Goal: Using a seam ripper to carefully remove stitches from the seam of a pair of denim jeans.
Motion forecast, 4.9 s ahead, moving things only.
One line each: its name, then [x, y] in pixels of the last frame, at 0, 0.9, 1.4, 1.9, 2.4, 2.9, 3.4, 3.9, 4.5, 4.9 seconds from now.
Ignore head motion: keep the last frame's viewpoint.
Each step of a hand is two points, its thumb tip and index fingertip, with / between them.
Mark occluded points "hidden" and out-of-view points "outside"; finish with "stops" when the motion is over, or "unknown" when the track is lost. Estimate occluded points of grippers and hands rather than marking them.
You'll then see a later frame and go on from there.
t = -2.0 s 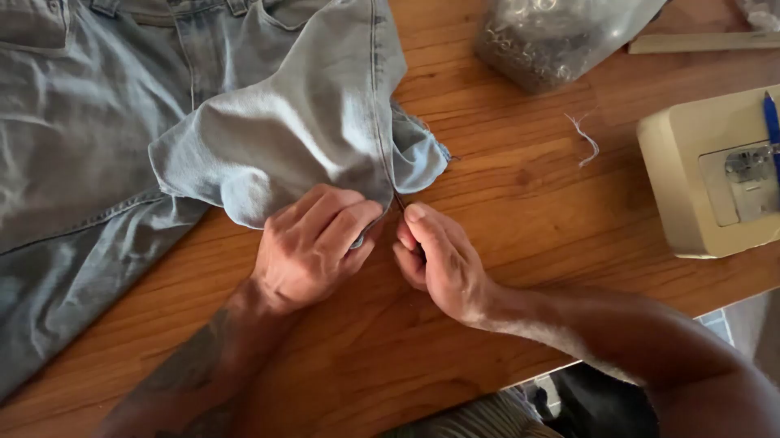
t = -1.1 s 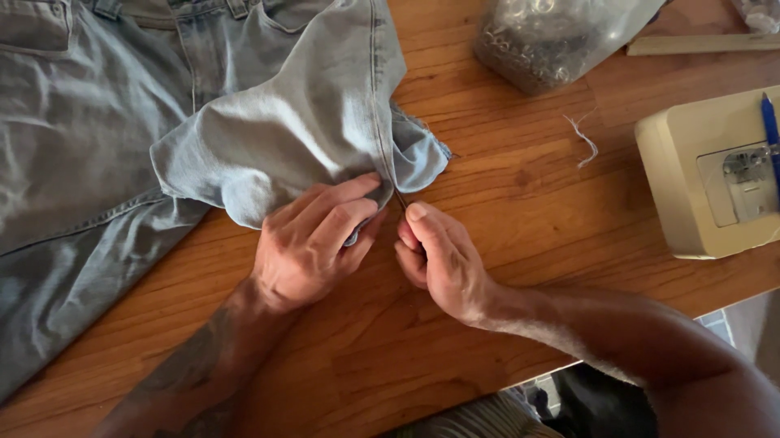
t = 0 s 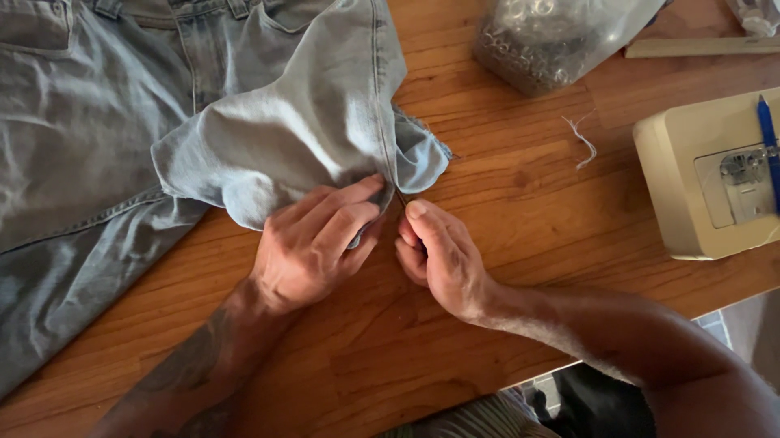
left hand: [380, 210]/[373, 214] [378, 209]/[373, 214] [380, 213]/[372, 220] [380, 214]/[373, 220] [383, 217]/[380, 224] [383, 216]/[384, 222] [387, 217]/[389, 223] [383, 216]/[380, 219] stops

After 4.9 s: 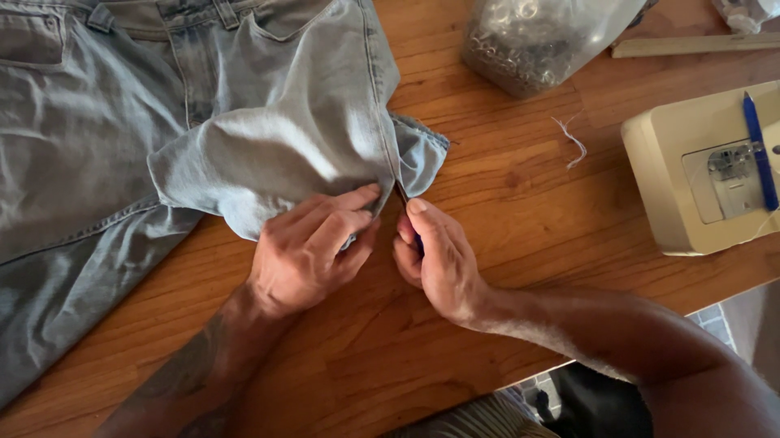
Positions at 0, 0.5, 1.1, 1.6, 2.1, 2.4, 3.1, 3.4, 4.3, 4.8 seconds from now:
light blue denim jeans: [199, 152] [198, 153] [199, 153] [199, 154] [200, 154] [200, 153] [193, 163] [188, 165] [194, 169] [212, 204]
blue-handled seam ripper snips: [413, 229] [410, 228] [409, 229] [412, 228] [413, 228] [413, 228] [437, 225] [430, 223] [472, 171] [463, 185]
left hand: [381, 216]/[369, 220] [383, 223]/[371, 223] [385, 226]/[379, 228] [386, 229]/[381, 230] [383, 230]/[382, 233] [380, 223]/[376, 231] [345, 200]/[336, 204] [365, 203]/[354, 171] [364, 206]/[357, 199] [437, 325]/[419, 344]
right hand: [419, 203]/[406, 240] [415, 201]/[403, 240] [412, 201]/[401, 241] [414, 200]/[403, 241] [418, 200]/[405, 241] [417, 198]/[404, 237] [403, 223]/[412, 218] [385, 221]/[398, 183] [434, 205]/[446, 158] [446, 187]/[418, 172]

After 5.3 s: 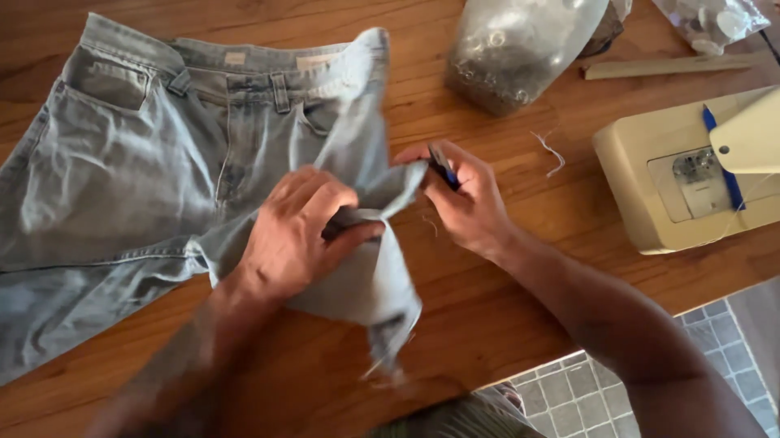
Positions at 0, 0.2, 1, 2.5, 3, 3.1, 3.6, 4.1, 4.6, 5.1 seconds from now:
light blue denim jeans: [223, 204] [219, 211] [217, 219] stops
blue-handled seam ripper snips: [444, 168] [436, 173] [388, 238] [377, 229] [379, 229] [378, 230] [380, 232] [387, 231] [383, 231] [377, 233]
left hand: [380, 227]/[347, 207] [375, 225]/[351, 204] [371, 249]/[372, 236] [366, 245]/[369, 224] [365, 249]/[370, 225] [365, 249]/[368, 226] [369, 251]/[375, 225] stops
right hand: [418, 168]/[400, 164] [415, 177]/[400, 150] [396, 241]/[389, 224] [399, 250]/[386, 222] [401, 247]/[388, 221] [403, 254]/[389, 225] [391, 235]/[384, 221] [395, 236]/[392, 218] [393, 235]/[388, 220] [392, 232]/[381, 226]

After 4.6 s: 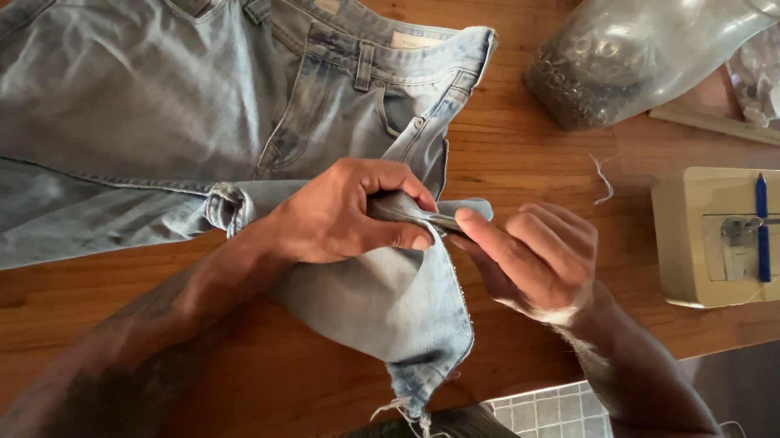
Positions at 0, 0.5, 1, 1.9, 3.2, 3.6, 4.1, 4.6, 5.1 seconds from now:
light blue denim jeans: [256, 167] [256, 166] [257, 167] [258, 168] [266, 172] [287, 168] [289, 179] [291, 176] [283, 166]
blue-handled seam ripper snips: [453, 225] [445, 225] [447, 225] [448, 225] [509, 253] [539, 222] [573, 205] [537, 186] [567, 177]
left hand: [428, 244]/[432, 216] [427, 245]/[432, 216] [429, 248]/[433, 220] [429, 250]/[432, 222] [505, 366]/[471, 305] [460, 279]/[410, 281] [424, 281]/[401, 286] [418, 332]/[417, 345] [413, 209]/[401, 183]
right hand: [461, 231]/[466, 215] [461, 228]/[455, 219] [456, 231]/[457, 214] [454, 232]/[459, 213] [471, 235]/[467, 229] [498, 229]/[502, 235] [531, 211]/[534, 214] [515, 179]/[511, 177] [540, 164]/[515, 164]

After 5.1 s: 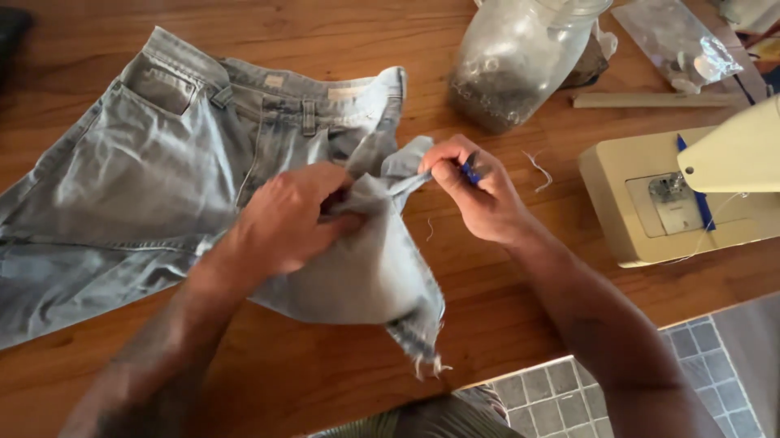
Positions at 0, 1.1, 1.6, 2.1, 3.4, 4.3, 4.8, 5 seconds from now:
light blue denim jeans: [234, 204] [202, 196] [212, 178] [196, 229] [245, 213] stops
blue-handled seam ripper snips: [468, 170] [466, 229] [514, 172] [419, 248] [417, 237] [414, 225] stops
left hand: [352, 222]/[338, 203] [365, 136]/[339, 104] [79, 81]/[68, 59] [284, 281]/[274, 292] [400, 230]/[388, 226] stops
right hand: [439, 164]/[427, 169] [444, 238]/[465, 249] [486, 156]/[481, 168] [395, 250]/[393, 255] [418, 232]/[424, 259] [421, 222]/[441, 254] [422, 225]/[439, 254] [421, 225]/[432, 256]

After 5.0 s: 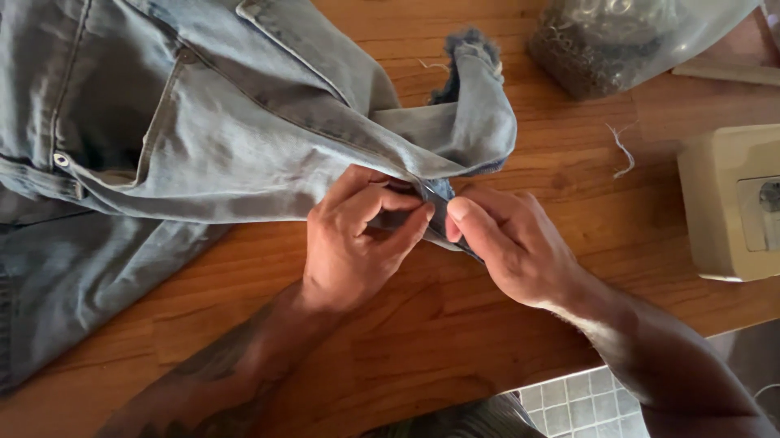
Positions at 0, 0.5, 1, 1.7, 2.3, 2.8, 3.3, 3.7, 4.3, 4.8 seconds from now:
blue-handled seam ripper snips: [446, 203] [438, 194] [436, 192] [432, 195] [430, 194] [433, 196] [423, 198] stops
left hand: [433, 206]/[419, 199] [431, 206]/[419, 200] [432, 207]/[420, 201] [433, 216]/[425, 209] [433, 217]/[425, 208] [430, 217]/[425, 207] [433, 224]/[430, 212] stops
right hand: [458, 201]/[465, 243] [451, 194]/[465, 234] [451, 193]/[475, 235] [448, 197]/[474, 237] [442, 197]/[468, 238] [445, 196]/[473, 239] [437, 199]/[463, 238] stops

